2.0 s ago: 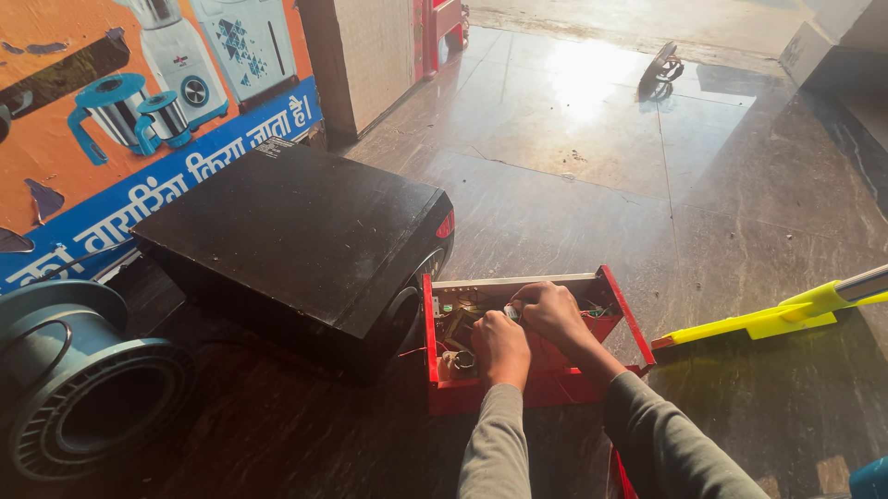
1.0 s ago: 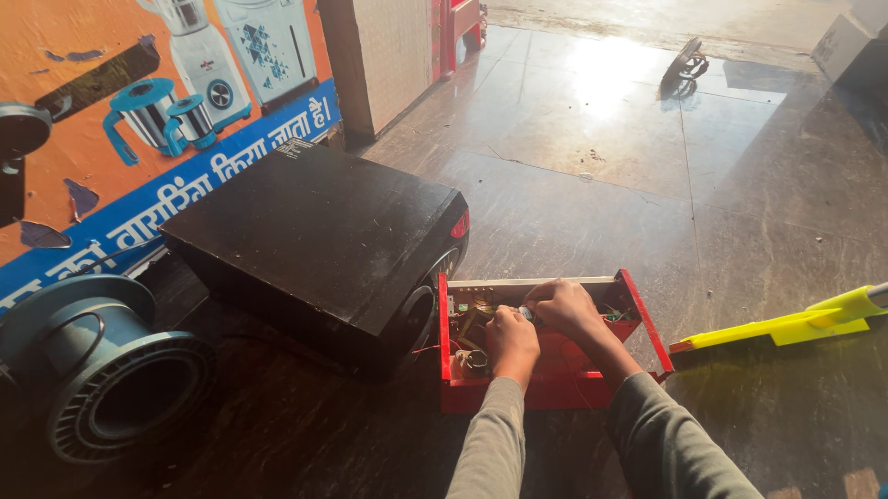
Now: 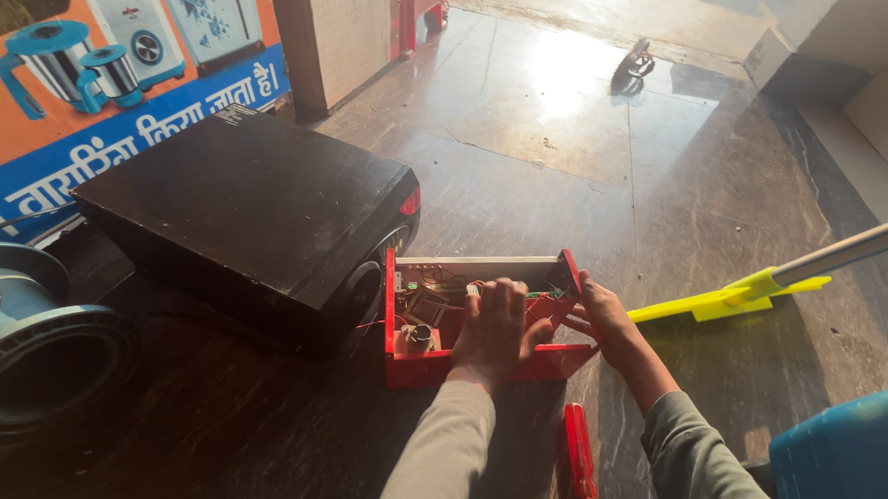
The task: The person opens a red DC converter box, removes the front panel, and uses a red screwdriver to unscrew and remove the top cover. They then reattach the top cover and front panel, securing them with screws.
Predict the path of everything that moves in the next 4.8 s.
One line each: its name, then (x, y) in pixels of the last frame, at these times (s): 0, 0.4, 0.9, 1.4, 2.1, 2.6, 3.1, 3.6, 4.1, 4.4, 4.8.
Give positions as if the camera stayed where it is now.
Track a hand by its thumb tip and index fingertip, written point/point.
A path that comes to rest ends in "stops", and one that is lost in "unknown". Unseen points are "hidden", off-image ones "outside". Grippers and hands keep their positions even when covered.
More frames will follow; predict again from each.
red DC converter box: (486, 324) (496, 323) (548, 294) (573, 319) (566, 307) (551, 328) (544, 318) (506, 282) (523, 294) (527, 303) (518, 299)
left hand: (547, 333)/(520, 289) (547, 363)/(529, 353) (600, 262)/(565, 272) (580, 244)/(567, 270) (462, 258)/(473, 245) (447, 267)/(467, 272) (453, 261)/(431, 239) (455, 311)/(441, 318) (475, 294)/(484, 324) (504, 266)/(450, 272) (491, 273)/(437, 287)
right hand: (582, 274)/(562, 283) (622, 330)/(573, 343) (659, 233)/(635, 229) (677, 264)/(658, 267) (671, 273)/(659, 271) (659, 280)/(649, 294) (599, 284)/(666, 311) (535, 307)/(533, 296) (559, 319)/(575, 277) (579, 329)/(577, 280) (567, 313)/(571, 309)

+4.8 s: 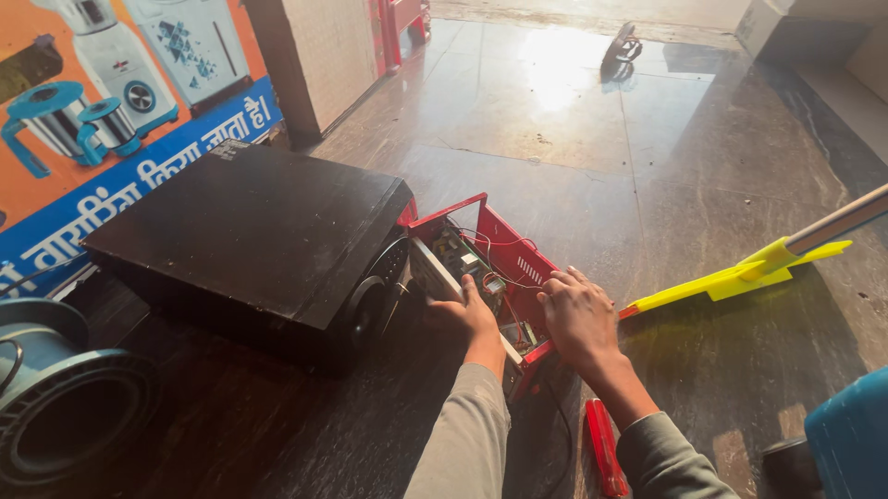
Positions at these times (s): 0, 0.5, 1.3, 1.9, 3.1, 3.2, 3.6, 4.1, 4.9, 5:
red DC converter box: (493, 284) (503, 281) (509, 314) (503, 317) (480, 297) (483, 297) (479, 289) (477, 281) (478, 292) (482, 290)
red-handled screwdriver: (604, 446) (604, 446) (604, 446) (604, 446) (604, 446) (604, 446) (604, 446) (604, 446) (600, 236) (579, 228)
left hand: (464, 262)/(417, 284) (476, 270)/(425, 294) (533, 315)/(498, 327) (516, 252)/(495, 276) (576, 272)/(573, 250) (575, 272)/(575, 258) (572, 295)/(580, 274) (634, 398)/(587, 326) (539, 181)/(526, 185) (521, 160)/(503, 164)
right hand: (540, 291)/(545, 288) (528, 366)/(513, 344) (597, 360)/(575, 347) (575, 265)/(574, 239) (595, 306)/(578, 279) (596, 304)/(583, 275) (580, 293)/(580, 273) (580, 287)/(577, 267) (602, 262)/(569, 260) (582, 261)/(557, 245)

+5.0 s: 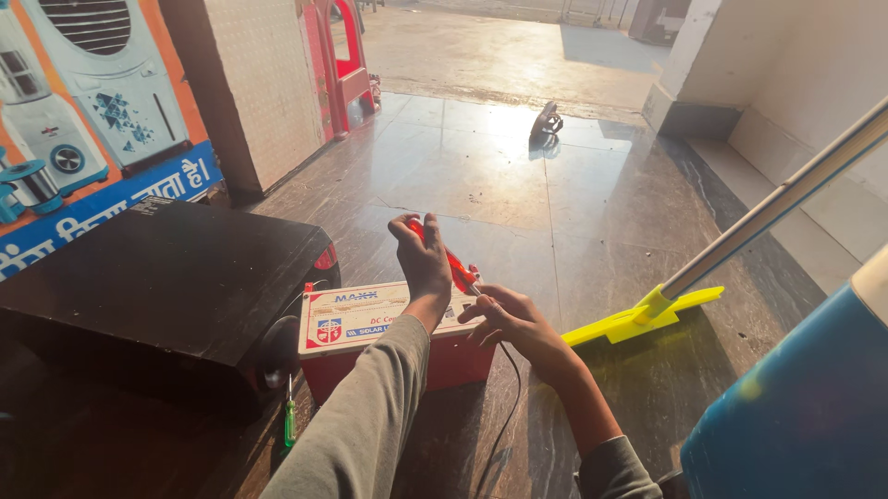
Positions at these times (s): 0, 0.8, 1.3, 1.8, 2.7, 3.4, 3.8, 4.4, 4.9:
red-handled screwdriver: (452, 266) (539, 231) (528, 232) (516, 217) (535, 194) (504, 193) (485, 194) (480, 192) (481, 199)
left hand: (432, 212)/(420, 216) (466, 319)/(471, 289) (479, 332)/(479, 295) (474, 332)/(467, 284) (477, 303)/(477, 268) (477, 303)/(473, 283) (469, 304)/(469, 286) (486, 251)/(471, 228) (482, 251)/(487, 250)
right hand: (485, 301)/(467, 288) (494, 295)/(502, 273) (492, 290)/(498, 277) (475, 273)/(489, 269) (490, 244)/(496, 240) (481, 256)/(482, 252) (474, 258)/(469, 261) (472, 261)/(470, 260) (478, 276)/(480, 257)

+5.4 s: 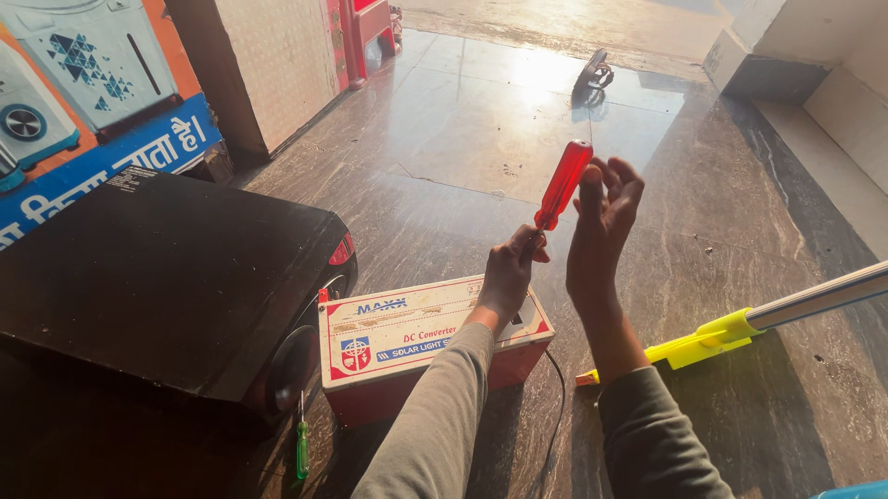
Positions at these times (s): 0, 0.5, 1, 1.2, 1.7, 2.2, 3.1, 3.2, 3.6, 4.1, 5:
red-handled screwdriver: (562, 187) (563, 188) (549, 185) (539, 185) (541, 188) (551, 185) (539, 198) (536, 197) (542, 196) (541, 197) (529, 197)
yellow floor wiper with metal handle: (708, 340) (708, 340) (708, 340) (708, 340) (708, 340) (708, 340) (715, 318) (721, 269) (714, 244) (714, 244) (722, 256)
left hand: (540, 237)/(542, 237) (536, 238)/(537, 238) (538, 238)/(541, 241) (530, 238)/(535, 238) (537, 243)/(533, 247) (529, 254)/(532, 250) (534, 254)/(533, 257) (531, 256)/(532, 252) (533, 261)/(531, 260) (535, 259)/(532, 260) (528, 257)/(522, 260)
right hand: (595, 177)/(606, 162) (548, 153)/(555, 166) (555, 146)/(542, 158) (538, 147)/(530, 159) (569, 163)/(541, 166) (583, 168)/(535, 184) (622, 348)/(654, 317) (633, 294)/(670, 259) (589, 150)/(601, 117) (531, 126)/(526, 130) (722, 312)/(774, 336)

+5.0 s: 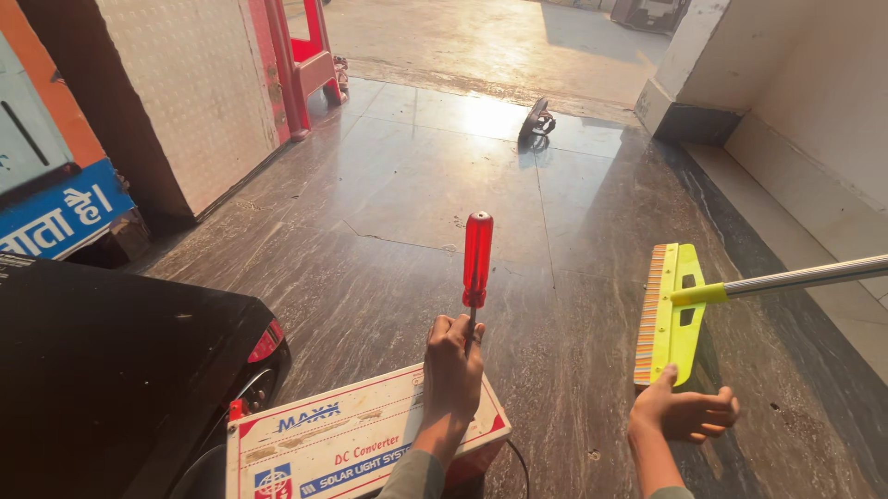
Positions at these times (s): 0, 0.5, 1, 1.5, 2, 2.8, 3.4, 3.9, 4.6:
red-handled screwdriver: (476, 261) (470, 328) (482, 285) (490, 282) (507, 274) (508, 260) (505, 264) (511, 261) (491, 265)
yellow floor wiper with metal handle: (674, 312) (670, 258) (654, 259) stops
left hand: (480, 326)/(473, 329) (475, 372)/(463, 373) (481, 345)/(474, 350) (496, 338)/(485, 348) (498, 337)/(486, 347) (492, 341)/(485, 348) (498, 342)/(493, 340) (481, 360)/(486, 353) (479, 359)/(480, 355)
right hand: (680, 363)/(733, 387) (614, 275)/(656, 268) (488, 237)/(470, 210) (492, 205)/(487, 243) (501, 192)/(496, 219) (478, 221)/(503, 220) (509, 219)/(512, 223) (538, 228)/(509, 228) (499, 250)/(488, 253)

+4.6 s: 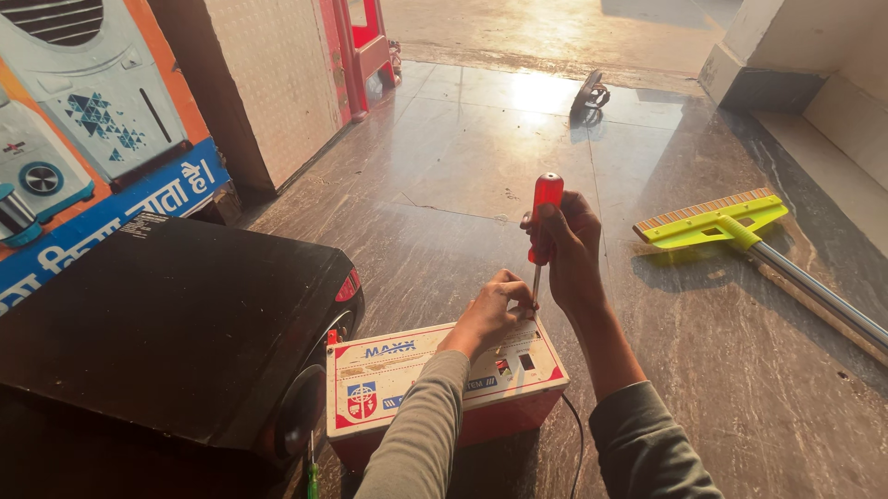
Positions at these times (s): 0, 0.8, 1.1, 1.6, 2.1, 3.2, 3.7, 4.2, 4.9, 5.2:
red-handled screwdriver: (544, 222) (547, 218) (546, 218) (563, 218) (546, 224) (591, 193) (492, 265) (485, 266) (499, 265) (466, 231)
left hand: (530, 314)/(532, 310) (537, 317)/(537, 310) (539, 315)/(527, 301) (539, 313)/(529, 294) (534, 306)/(530, 292) (509, 285)/(503, 286) (478, 287)/(475, 285) (469, 284)/(467, 284) (442, 248)/(438, 250) (378, 298)/(374, 302)
right hand: (553, 202)/(541, 207) (579, 216)/(543, 212) (561, 218)/(532, 230) (577, 235)/(535, 225) (559, 239)/(524, 239) (598, 227)/(555, 235) (504, 270)/(518, 284) (497, 273)/(513, 288) (509, 278)/(534, 281) (485, 251)/(504, 247)

